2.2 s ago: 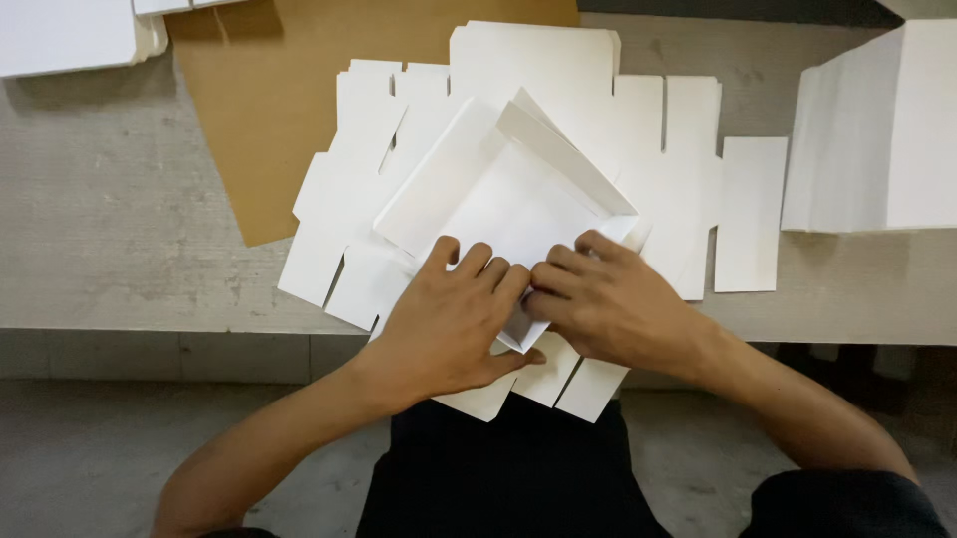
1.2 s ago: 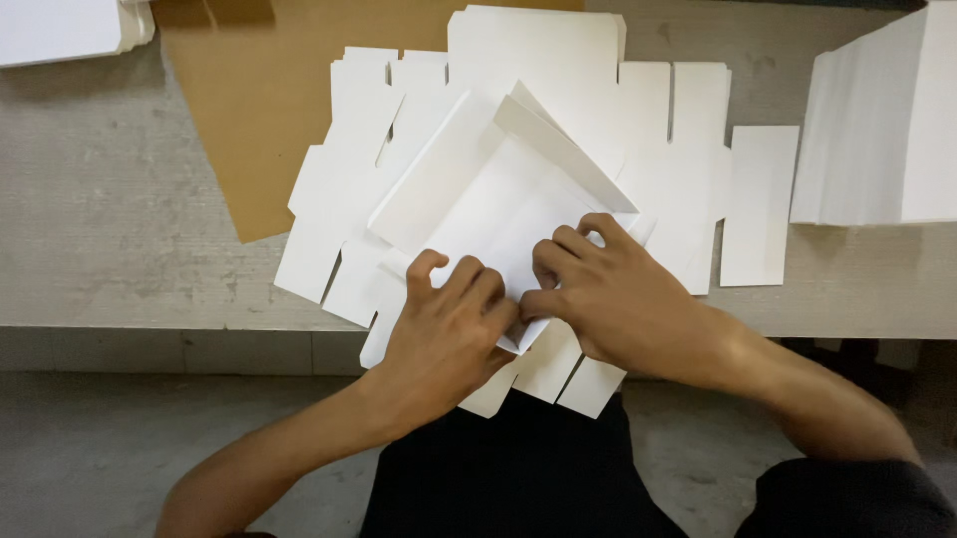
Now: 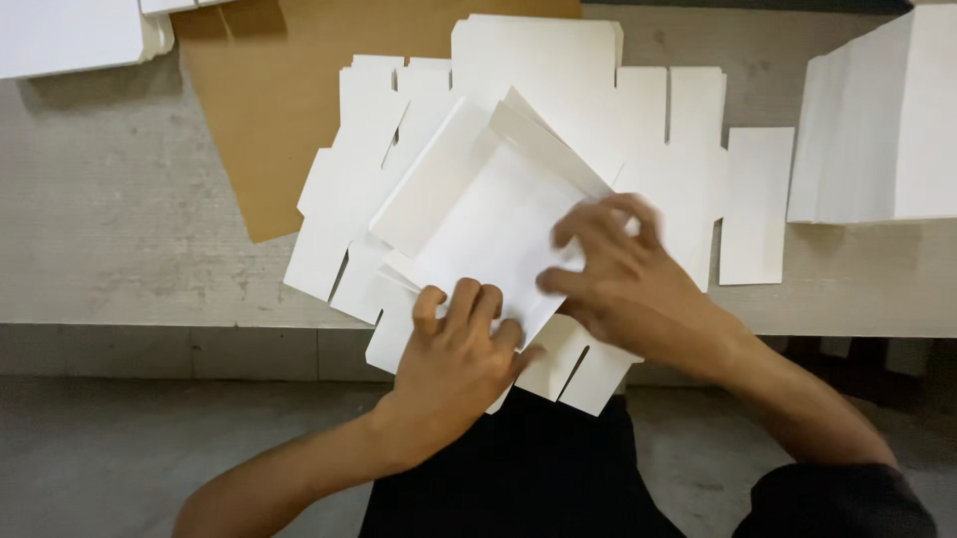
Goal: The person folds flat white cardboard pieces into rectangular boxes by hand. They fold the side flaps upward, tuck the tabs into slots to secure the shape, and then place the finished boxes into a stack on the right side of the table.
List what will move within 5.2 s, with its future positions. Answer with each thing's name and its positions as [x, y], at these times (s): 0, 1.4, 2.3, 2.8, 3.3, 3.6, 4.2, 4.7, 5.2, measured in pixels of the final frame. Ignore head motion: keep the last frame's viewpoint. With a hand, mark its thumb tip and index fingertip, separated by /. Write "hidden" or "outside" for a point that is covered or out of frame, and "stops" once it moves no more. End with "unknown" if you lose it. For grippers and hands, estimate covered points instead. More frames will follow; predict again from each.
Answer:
white cardboard box: [498, 232] [526, 241] [520, 280] [518, 280] [521, 278] stops
left hand: [544, 343]/[498, 332] [499, 304]/[465, 299] [475, 308]/[450, 298] [469, 292]/[497, 283] [464, 315]/[489, 284] [470, 298]/[490, 295] [470, 301]/[489, 304] [473, 303]/[492, 302] [461, 350]/[490, 295]
right hand: [563, 301]/[550, 295] [544, 292]/[530, 254] [560, 278]/[594, 282] [561, 265]/[532, 254] [550, 286]/[527, 256] [561, 269]/[538, 270] [578, 275]/[551, 290] [579, 269]/[553, 283] [575, 289]/[553, 276]

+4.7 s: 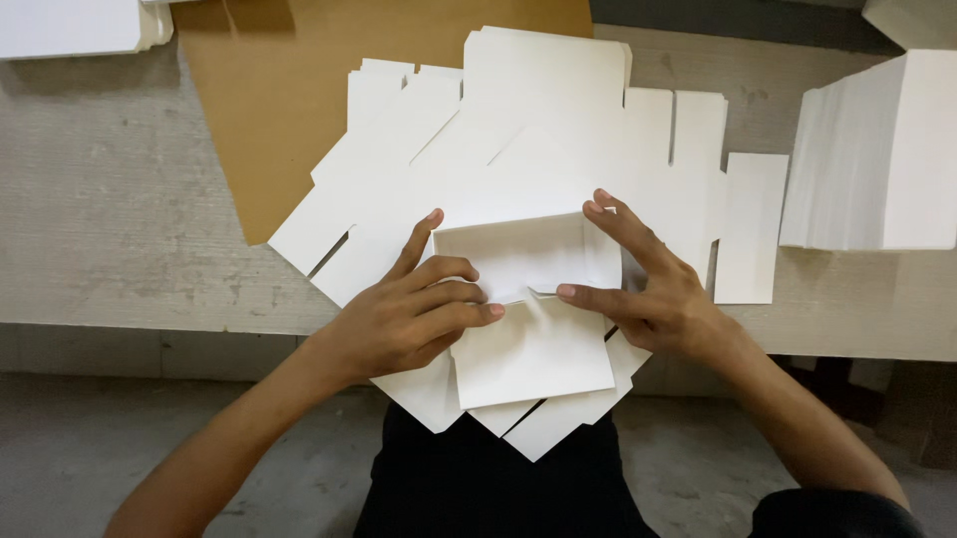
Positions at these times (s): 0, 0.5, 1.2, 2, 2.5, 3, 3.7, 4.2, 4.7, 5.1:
white cardboard box: [528, 287] [529, 287] [529, 278] [532, 265] [533, 267] [525, 258] [494, 250] [503, 249] [498, 253] [533, 262]
left hand: [478, 316]/[499, 317] [467, 365]/[499, 311] [482, 333]/[499, 307] [476, 283]/[489, 243] [490, 329]/[451, 296] [476, 293]/[480, 292] [457, 291]/[475, 309] [447, 293]/[476, 302] [457, 296]/[482, 298] [460, 328]/[485, 330]
right hand: [585, 286]/[560, 300] [581, 306]/[562, 293] [583, 302]/[560, 287] [578, 287]/[596, 261] [568, 304]/[600, 279] [586, 300]/[590, 304] [506, 343]/[529, 306] [510, 324]/[527, 309] [583, 320]/[514, 302] [584, 312]/[542, 294]

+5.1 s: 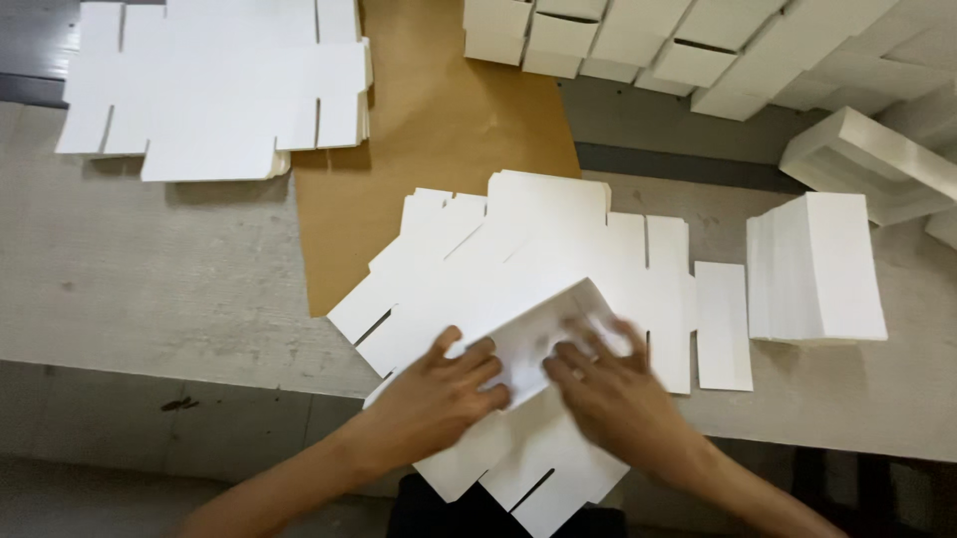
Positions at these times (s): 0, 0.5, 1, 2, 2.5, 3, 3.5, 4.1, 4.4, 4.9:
white cardboard box: [538, 341] [541, 335] [543, 334] [542, 336] [613, 355] [641, 356] [667, 355] [640, 347] [598, 336] [550, 315]
white rectangular insert card: [724, 326] [724, 326] [724, 326] [724, 326] [727, 322] [736, 415] [654, 357] [628, 349] [590, 338] [543, 324]
left hand: [476, 393]/[497, 396] [522, 420]/[505, 378] [531, 395]/[500, 381] [498, 328]/[517, 338] [565, 333]/[577, 349] [600, 348]/[626, 341] [625, 328]/[630, 295] [603, 325]/[614, 300] [555, 310]/[573, 289] [534, 273]/[499, 276]
right hand: [583, 388]/[547, 370] [542, 370]/[543, 380] [545, 370]/[542, 367] [680, 387]/[706, 338] [716, 389]/[734, 339] [772, 462]/[733, 438] [707, 430]/[652, 379] [666, 413]/[616, 360] [576, 416]/[567, 338] [583, 390]/[558, 383]

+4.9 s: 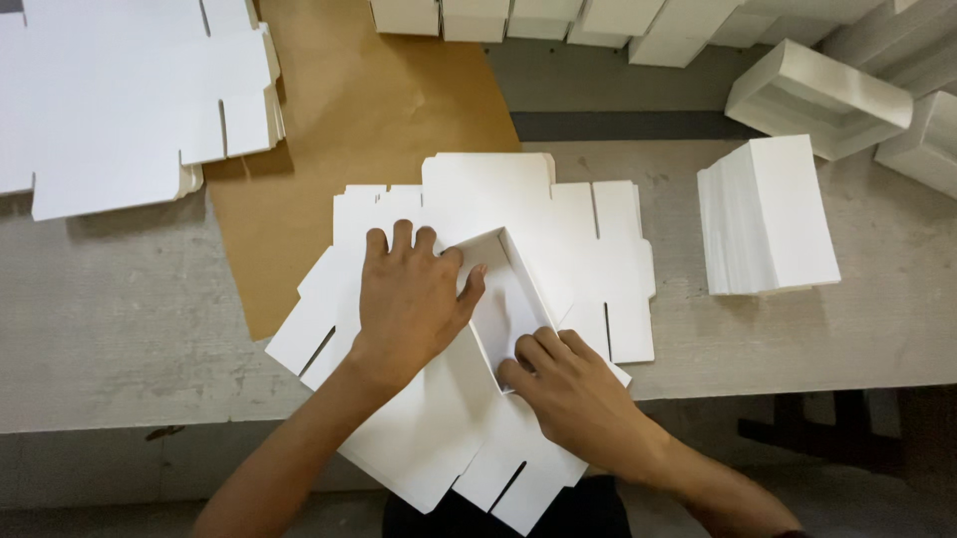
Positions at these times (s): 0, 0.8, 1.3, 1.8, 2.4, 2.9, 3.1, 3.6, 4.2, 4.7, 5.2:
flat white cardboard box blank: [452, 365] [452, 365] [450, 358] [475, 356] [491, 328] [488, 296] [491, 292] [494, 295] [493, 292] [492, 286] [491, 282]
left hand: [481, 265]/[447, 272] [492, 311]/[481, 243] [371, 449]/[447, 381] [416, 442]/[453, 408] [465, 444]/[506, 403] [424, 389]/[435, 346] [447, 345]/[424, 349] [451, 333]/[426, 282] [455, 337]/[420, 287] [435, 405]/[445, 377] [473, 357]/[443, 309]
right hand: [547, 378]/[520, 375] [582, 384]/[519, 368] unknown

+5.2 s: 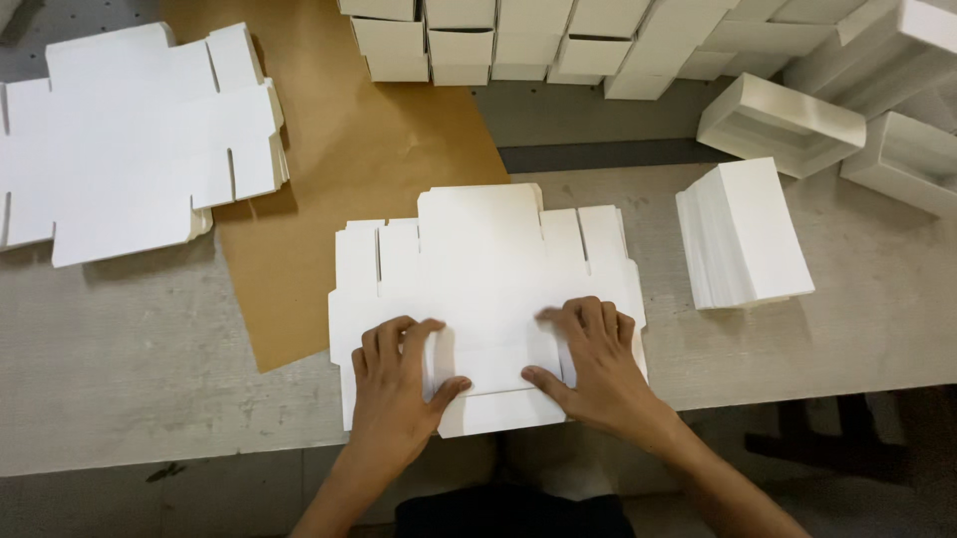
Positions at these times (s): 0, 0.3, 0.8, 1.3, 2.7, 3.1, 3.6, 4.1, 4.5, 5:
flat white cardboard box blank: [486, 306] [488, 305] [485, 309] [480, 307] [466, 351] [482, 348] [470, 330] [470, 327] [450, 305] [461, 297]
left hand: [471, 379]/[441, 334] [462, 378]/[452, 331] [462, 377]/[471, 336] [466, 362]/[464, 363] [401, 418]/[411, 451] [413, 397]/[452, 360] [466, 403]/[444, 311] [470, 410]/[442, 316] [456, 394]/[457, 398] [472, 392]/[456, 341]
right hand: [526, 375]/[541, 327] [464, 403]/[479, 320] [541, 380]/[546, 307] [532, 379]/[502, 349] [604, 385]/[617, 357] [595, 448]/[535, 413] [498, 364]/[486, 289] [514, 408]/[492, 298] [521, 385]/[519, 381] [491, 402]/[485, 314]

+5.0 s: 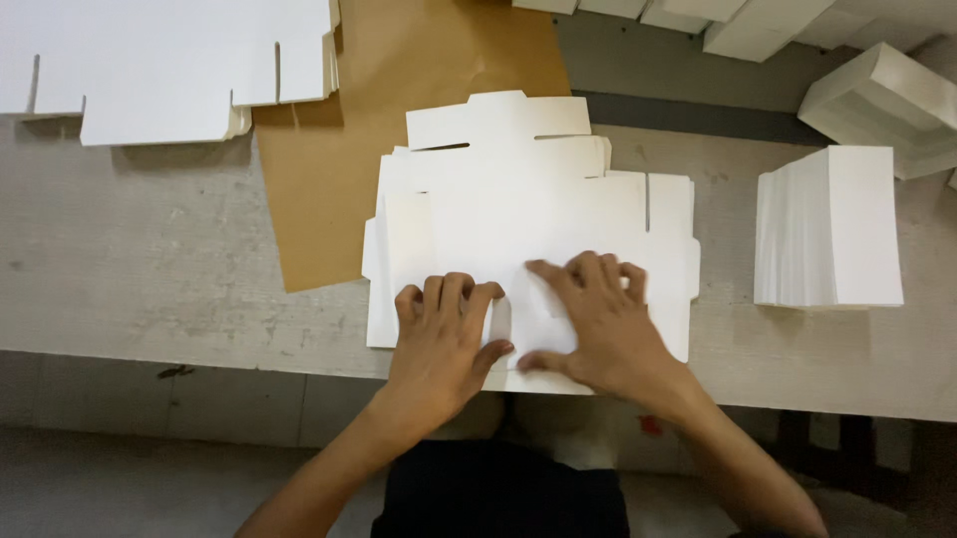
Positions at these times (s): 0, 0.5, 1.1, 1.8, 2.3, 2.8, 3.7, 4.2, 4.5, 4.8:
flat white cardboard box blank: [508, 247] [504, 242] [505, 236] [514, 241] [543, 300] [525, 302] [519, 282] [522, 284] [523, 271] [526, 270]
left hand: [504, 348]/[496, 292] [506, 346]/[503, 311] [493, 357]/[502, 327] [464, 360]/[490, 369] [329, 272]/[373, 259] [470, 394]/[492, 347] [472, 318]/[482, 287] [478, 318]/[456, 257] [462, 322]/[467, 324] [476, 377]/[468, 352]
right hand: [522, 361]/[530, 269] [555, 365]/[551, 288] [526, 356]/[523, 328] [705, 330]/[647, 269] [632, 361]/[599, 351] [557, 432]/[557, 374] [533, 312]/[536, 273] [553, 339]/[579, 260] [586, 335]/[583, 298] [596, 366]/[574, 347]

